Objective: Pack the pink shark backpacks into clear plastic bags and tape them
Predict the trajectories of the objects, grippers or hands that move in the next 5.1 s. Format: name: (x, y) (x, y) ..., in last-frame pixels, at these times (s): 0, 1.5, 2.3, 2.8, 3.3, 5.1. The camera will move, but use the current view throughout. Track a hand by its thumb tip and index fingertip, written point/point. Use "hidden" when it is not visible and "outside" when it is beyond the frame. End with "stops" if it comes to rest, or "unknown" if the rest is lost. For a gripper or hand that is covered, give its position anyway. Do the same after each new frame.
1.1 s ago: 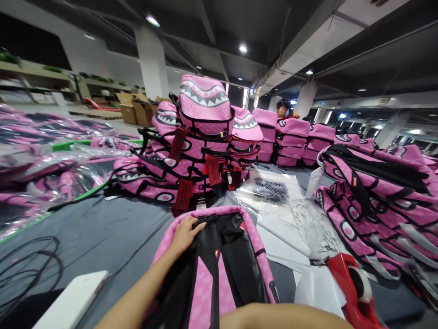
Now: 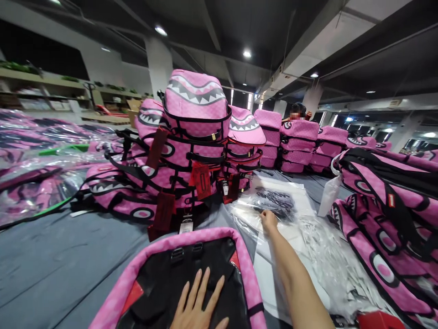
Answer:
pink shark backpack: (188, 297) outside outside (186, 323) (189, 313) hidden
clear plastic bag: (264, 208) outside (234, 257) (204, 224) (198, 226) hidden
left hand: (218, 316)/(223, 281) outside/(191, 326) (182, 256)/(183, 260) (154, 219)/(152, 219) (139, 287)/(146, 282) unknown
right hand: (262, 215)/(262, 218) (256, 252)/(264, 266) (298, 245)/(299, 252) (256, 229)/(264, 229) (245, 217)/(248, 222) unknown

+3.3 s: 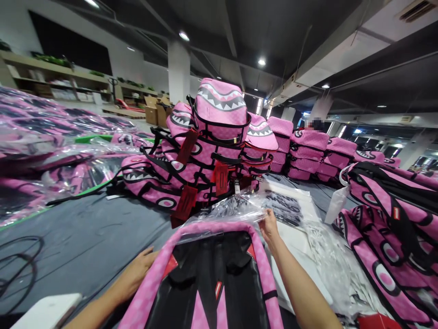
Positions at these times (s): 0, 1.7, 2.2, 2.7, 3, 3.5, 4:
pink shark backpack: (209, 292) hidden (214, 328) (221, 296) stops
clear plastic bag: (216, 219) hidden outside (206, 325) outside stops

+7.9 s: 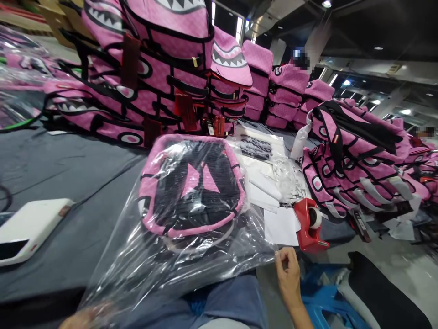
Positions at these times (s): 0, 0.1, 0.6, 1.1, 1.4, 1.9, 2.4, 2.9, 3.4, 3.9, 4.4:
clear plastic bag: (190, 215) (191, 217) (192, 215) (195, 216) (190, 211) (191, 205) (195, 203) (195, 205) (194, 201) (190, 199) (188, 199)
right hand: (278, 251)/(280, 262) (278, 250)/(282, 261) (270, 233)/(268, 243) (270, 232)/(273, 239) (274, 234)/(276, 227) (277, 219)/(272, 227) (271, 210)/(265, 214) (273, 210)/(266, 214) (268, 207)/(263, 214) (323, 232)/(321, 235) (321, 233)/(320, 238)

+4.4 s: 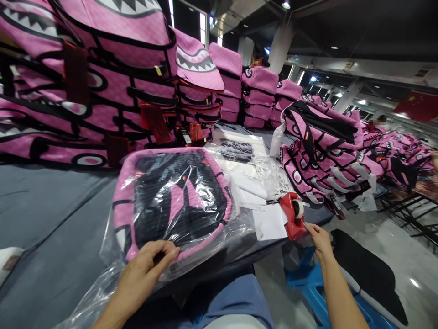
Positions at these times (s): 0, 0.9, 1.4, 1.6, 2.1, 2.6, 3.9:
clear plastic bag: (172, 218) (172, 217) (174, 216) (175, 216) (180, 213) (180, 211) (176, 209)
left hand: (179, 248)/(171, 259) (178, 245)/(171, 261) (179, 246)/(171, 260) (179, 247)/(171, 260) (142, 260)/(138, 267) (145, 256)/(142, 263) (145, 253)/(143, 262)
right hand: (305, 221)/(305, 225) (209, 250)/(219, 248) (210, 218)/(214, 210) (205, 255)/(209, 237) (212, 250)/(217, 234) unknown

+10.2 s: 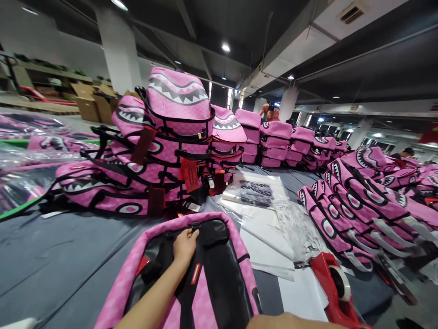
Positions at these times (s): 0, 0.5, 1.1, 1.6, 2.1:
pink shark backpack: (188, 279) (181, 264) (186, 259) (179, 292) (177, 328)
clear plastic bag: hidden (252, 194) (251, 191) (213, 233) (230, 245)
left hand: (197, 230)/(197, 232) (203, 240)/(210, 232) (202, 240)/(210, 231) (209, 245)/(215, 248) (198, 274)/(197, 248)
right hand: outside (243, 211)/(244, 209) (252, 184)/(251, 190) (211, 247)/(216, 258) unknown

